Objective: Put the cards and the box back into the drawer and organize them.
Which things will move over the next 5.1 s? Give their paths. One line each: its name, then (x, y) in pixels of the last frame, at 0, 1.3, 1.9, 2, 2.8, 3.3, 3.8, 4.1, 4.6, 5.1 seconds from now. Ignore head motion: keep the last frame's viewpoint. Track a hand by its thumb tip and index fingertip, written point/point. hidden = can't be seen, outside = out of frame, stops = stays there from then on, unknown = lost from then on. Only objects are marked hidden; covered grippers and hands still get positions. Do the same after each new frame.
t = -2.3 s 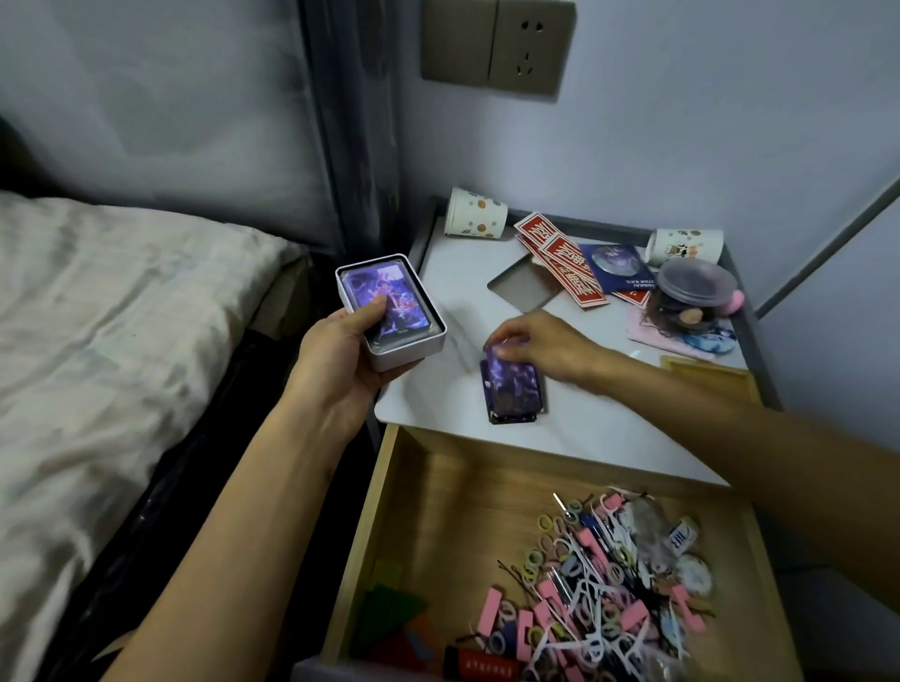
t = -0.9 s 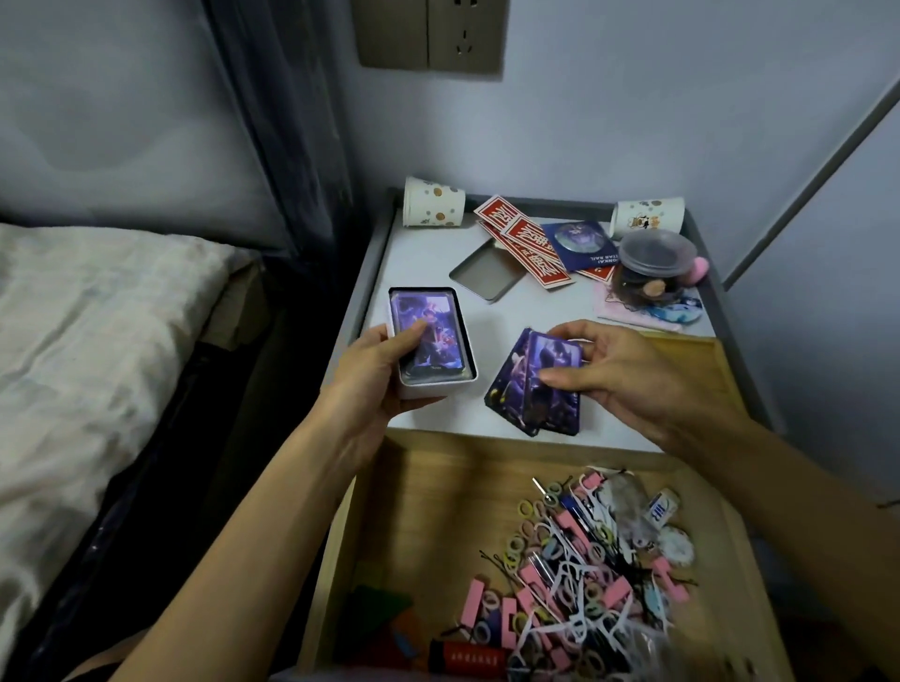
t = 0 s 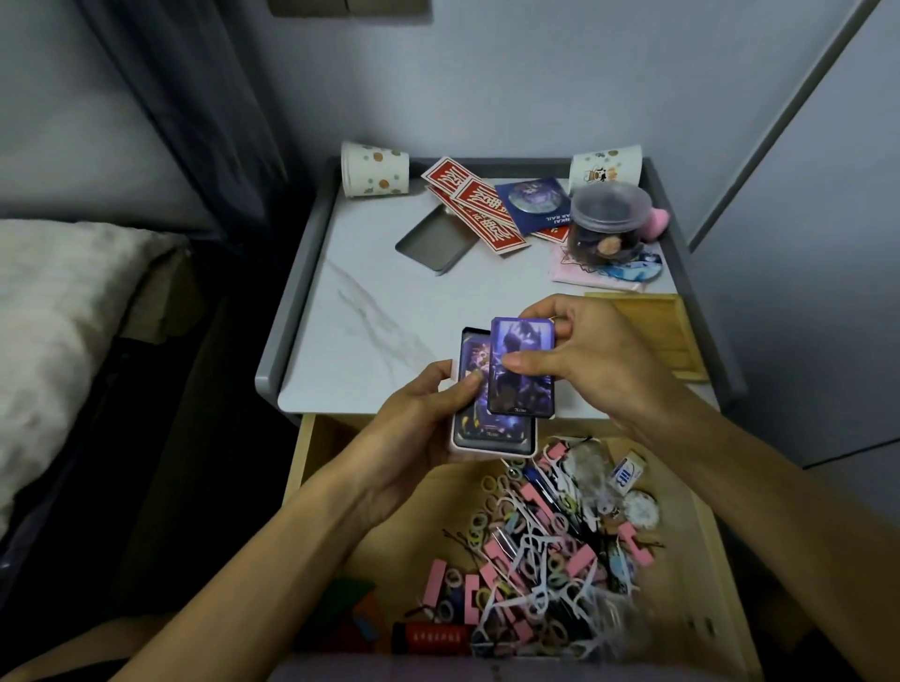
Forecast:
white tin card box: (485, 408) (476, 390) (463, 378) (446, 362) (312, 310) (336, 318) (410, 345) (466, 385) stops
stack of purple cards: (519, 370) (476, 376) (462, 364) (444, 350) (307, 297) (331, 306) (404, 335) (456, 374) (459, 359) (450, 350)
tin lid with picture: (437, 240) (437, 240) (437, 240) (437, 240) (422, 288) (437, 329) (506, 306) (493, 334) (521, 366) (499, 366)
left hand: (484, 379)/(492, 372) (461, 368)/(476, 376) (451, 358)/(463, 361) (430, 343)/(445, 347) (294, 300)/(319, 289) (320, 305)/(341, 296) (390, 337)/(408, 333) (452, 352)/(465, 351) (455, 363)/(475, 361) (467, 364)/(483, 363)
right hand: (499, 365)/(512, 327) (480, 420)/(475, 322) (467, 409)/(466, 312) (450, 391)/(445, 300) (433, 325)/(428, 323) (416, 378)/(445, 297) (502, 306)/(471, 285) (497, 322)/(488, 293) (508, 321)/(500, 307) (479, 322)/(506, 313)

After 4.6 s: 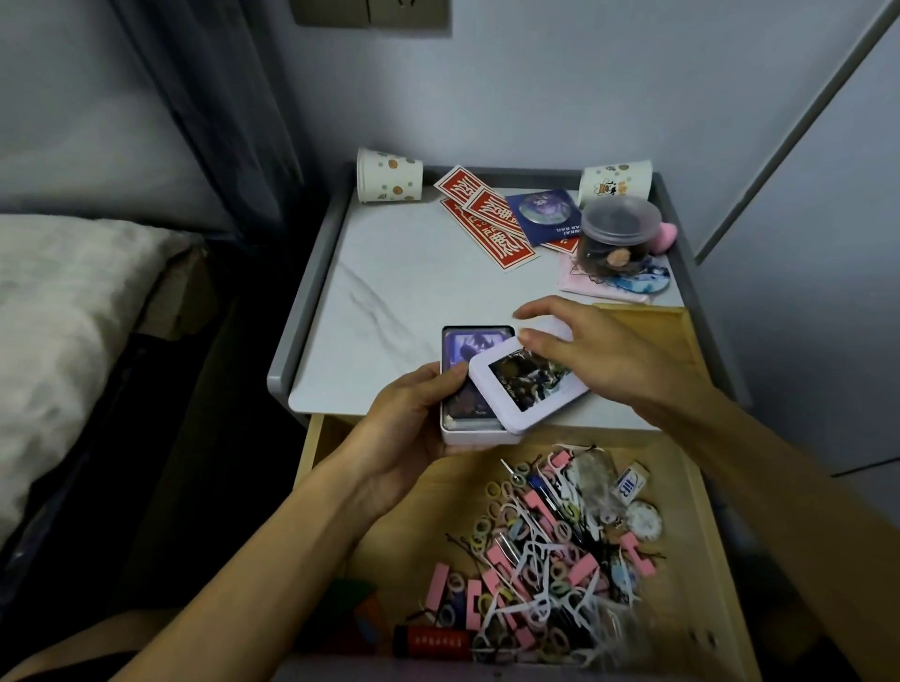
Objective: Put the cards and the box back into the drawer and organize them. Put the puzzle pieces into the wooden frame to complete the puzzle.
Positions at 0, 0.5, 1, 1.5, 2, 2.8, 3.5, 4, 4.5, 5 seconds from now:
white tin card box: (475, 389) (477, 395) (465, 389) (471, 379) (462, 371) (444, 406) (443, 396) (419, 513) (379, 462) (380, 462)
stack of purple cards: (470, 366) (462, 356) (453, 356) hidden hidden hidden hidden hidden hidden hidden
tin lid with picture: (530, 374) (509, 374) (500, 358) (479, 361) (465, 362) (444, 402) (443, 389) (416, 503) (379, 458) (379, 456)
left hand: (467, 369)/(486, 367) (478, 370)/(493, 370) (466, 364)/(482, 359) (448, 343)/(496, 345) (448, 350)/(471, 355) (401, 303)/(387, 387) (417, 313)/(408, 375) (320, 443)/(272, 476) (294, 451)/(294, 471) (293, 451)/(294, 471)
right hand: (519, 329)/(511, 315) (491, 329)/(516, 321) (459, 377)/(496, 338) (447, 389)/(492, 323) (438, 398)/(477, 299) (464, 394)/(460, 386) (467, 393)/(459, 392) (441, 497)/(444, 512) (401, 457)/(410, 461) (399, 454)/(429, 450)

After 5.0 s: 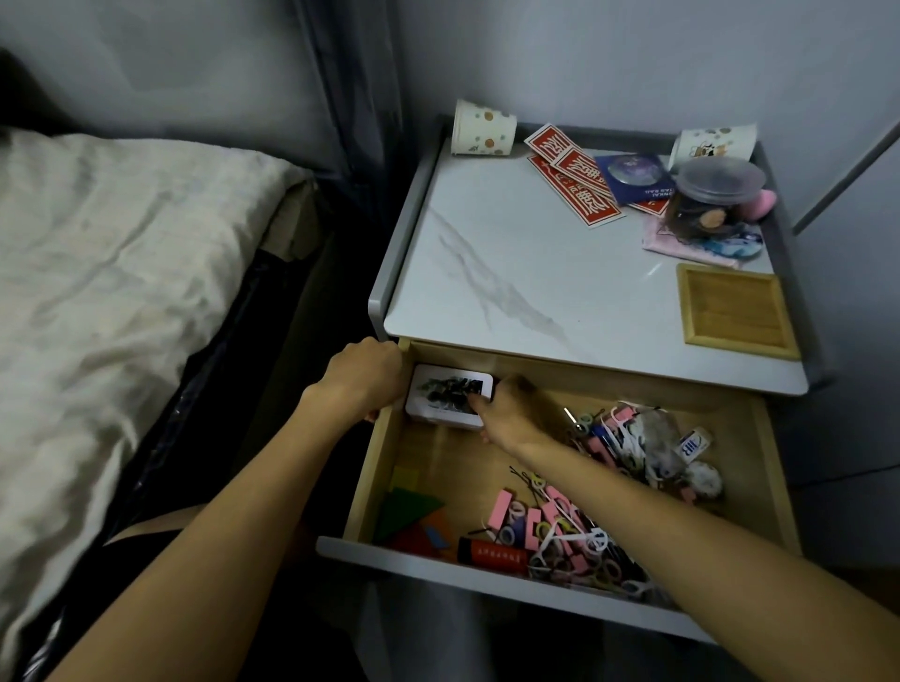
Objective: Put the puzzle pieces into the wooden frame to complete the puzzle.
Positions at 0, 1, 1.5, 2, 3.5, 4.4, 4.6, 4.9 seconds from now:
square wooden puzzle frame: (737, 311) (695, 307) (553, 303) (434, 338) (398, 300) (405, 300) stops
large green triangle piece: (404, 510) (404, 510) (404, 510) (404, 510) hidden (455, 461) stops
left hand: (385, 369)/(386, 386) (566, 317)/(564, 334) (536, 314)/(544, 316) (433, 349)/(431, 327) (392, 305)/(384, 286) (400, 306)/(392, 288) stops
right hand: (470, 391)/(496, 393) (666, 328)/(687, 347) (581, 327)/(594, 314) (504, 345)/(492, 355) (432, 516)/(427, 490) (449, 490)/(439, 456) (439, 517)/(424, 498) (441, 507)/(428, 498)

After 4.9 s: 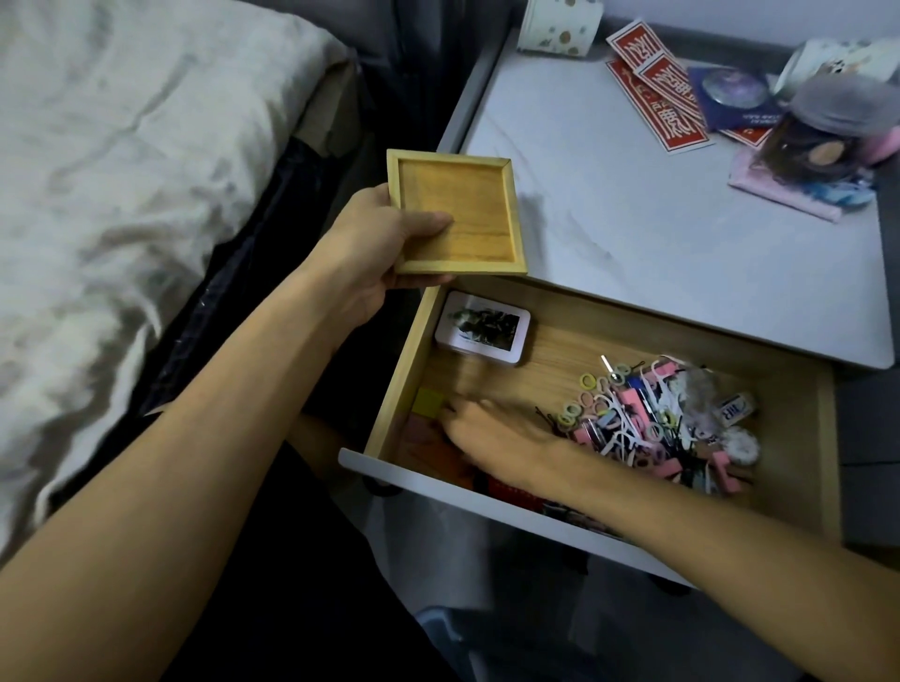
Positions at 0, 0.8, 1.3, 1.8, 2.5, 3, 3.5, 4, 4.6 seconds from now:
square wooden puzzle frame: (456, 212) (472, 221) (596, 297) (613, 285) (597, 262) (618, 289) (615, 285) (606, 256) (541, 219)
large orange triangle piece: (450, 447) (457, 414) (596, 299) (596, 317) (577, 299) (591, 322) (584, 314) (558, 263) (492, 222)
large green triangle piece: (482, 393) (487, 390) (670, 313) (678, 305) (719, 210) (664, 304) (650, 310) (626, 286) (556, 255)
left hand: (450, 215)/(442, 195) (451, 219)/(455, 199) (565, 269)/(584, 276) (594, 294)/(596, 275) (574, 280)/(581, 252) (589, 302)/(603, 277) (587, 283)/(589, 256) (600, 300)/(576, 270) (535, 251)/(521, 225)
right hand: (463, 437)/(450, 427) (466, 418)/(452, 382) (609, 289)/(590, 250) (623, 288)/(630, 239) (705, 239)/(670, 229) (657, 284)/(638, 259) (669, 276)/(648, 281) (650, 265)/(641, 274) (615, 217)/(581, 245)

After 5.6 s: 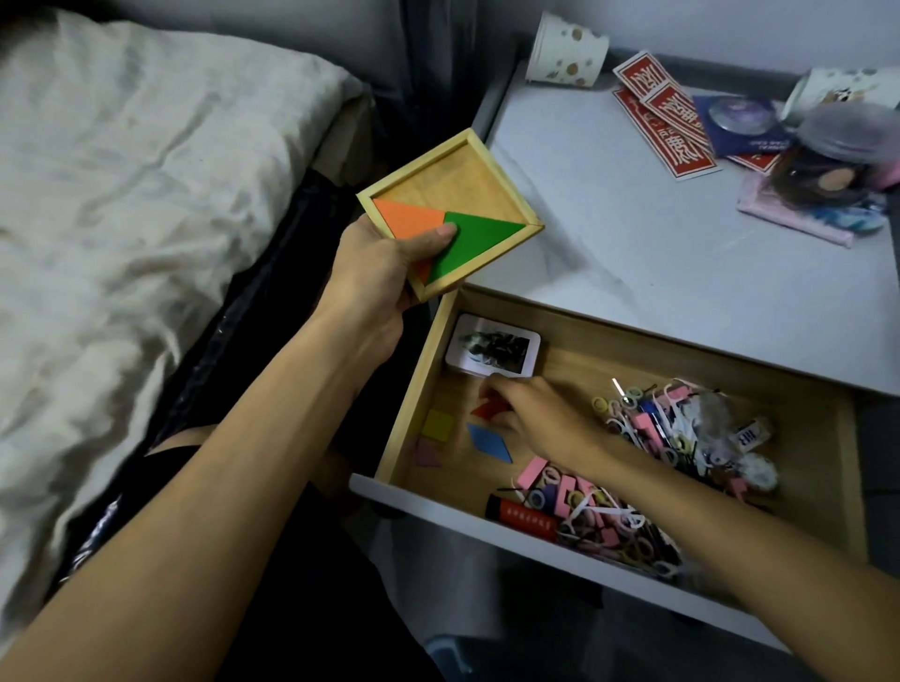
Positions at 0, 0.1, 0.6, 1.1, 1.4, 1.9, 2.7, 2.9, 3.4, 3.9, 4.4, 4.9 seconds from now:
square wooden puzzle frame: (450, 212) (454, 212) (465, 214) (471, 217) (474, 220) (474, 222) (465, 215) (467, 216) (445, 214) (447, 216) (503, 242) (608, 306)
large orange triangle piece: (412, 225) (416, 223) (427, 223) (434, 224) (437, 225) (437, 226) (429, 221) (429, 221) (409, 222) (410, 223) (463, 246) (568, 294)
large green triangle piece: (471, 239) (475, 237) (486, 238) (493, 242) (495, 244) (496, 245) (488, 239) (489, 240) (467, 238) (469, 241) (521, 272) (614, 343)
yellow square piece: (437, 426) (437, 426) (437, 426) (437, 426) (437, 426) (437, 426) (437, 426) (437, 426) (437, 426) (478, 415) (536, 400) (633, 280)
small purple triangle piece: hidden hidden hidden hidden hidden (562, 489) (556, 422) (555, 410) (554, 402) (554, 393) (553, 381) (658, 265)
pink plastic clip: (532, 472) (532, 472) (540, 476) hidden hidden hidden (553, 461) stops
left hand: (455, 236)/(435, 218) (459, 236)/(439, 218) (470, 239)/(453, 221) (479, 239)/(461, 222) (481, 240)/(462, 222) (482, 241)/(465, 224) (472, 239)/(456, 218) (472, 238)/(457, 217) (451, 237)/(438, 217) (452, 240)/(438, 220) (502, 266)/(492, 238) (601, 327)/(601, 297)
right hand: (496, 403)/(494, 403) (501, 416)/(493, 408) (545, 503)/(532, 472) (551, 509)/(524, 483) (563, 490)/(539, 479) (565, 485)/(533, 475) (556, 425)/(563, 430) (556, 418)/(563, 419) (443, 412)/(451, 417) (448, 417)/(447, 417) (537, 391)/(524, 373) (642, 261)/(633, 242)

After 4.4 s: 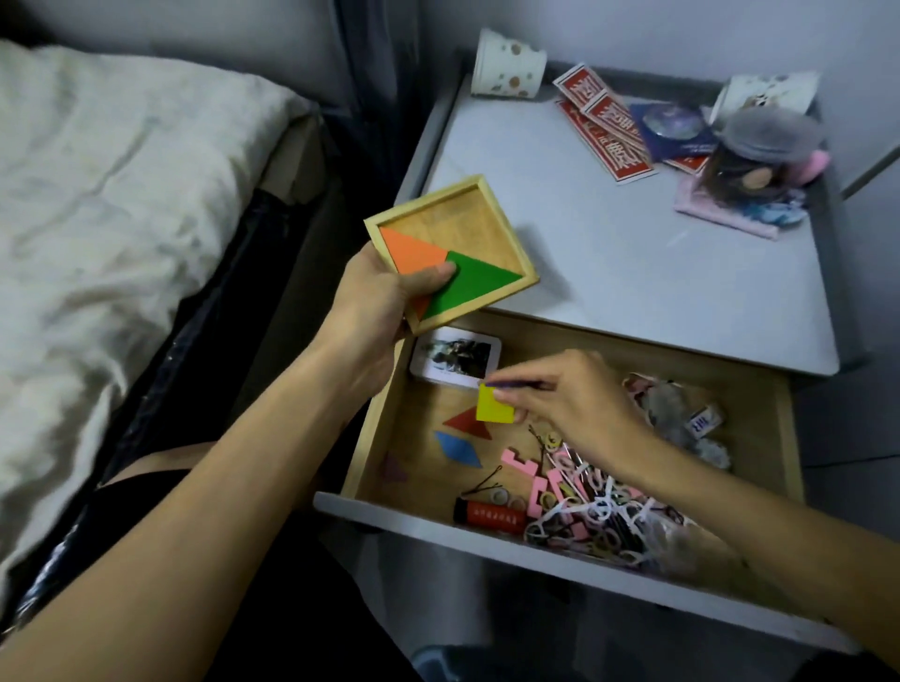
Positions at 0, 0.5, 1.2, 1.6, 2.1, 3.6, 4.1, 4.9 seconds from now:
square wooden puzzle frame: (451, 252) (556, 308) (533, 311) (533, 316) (534, 320) (386, 250) stops
large orange triangle piece: (413, 257) (518, 299) (494, 290) (494, 292) (496, 293) (339, 246) stops
large green triangle piece: (471, 280) (564, 343) (531, 347) (528, 350) (528, 356) (396, 284) stops
blue parallelogram piece: (457, 450) (457, 450) (457, 450) (457, 450) (457, 450) (419, 455) hidden hidden
yellow square piece: (495, 404) (586, 280) (562, 303) (559, 308) (566, 322) (409, 243) stops
small purple triangle piece: (509, 384) (598, 266) (592, 314) (581, 356) (576, 354) (437, 260) stops
left hand: (452, 275)/(442, 248) (550, 329)/(550, 299) (553, 310)/(524, 292) (548, 315)/(521, 297) (555, 326)/(524, 298) (390, 246)/(374, 238) stops
right hand: (494, 394)/(481, 378) (583, 264)/(574, 246) (587, 304)/(585, 297) (562, 342)/(560, 331) (566, 318)/(551, 289) (427, 458)/(411, 438) (397, 456)/(401, 453) (433, 429)/(424, 443)

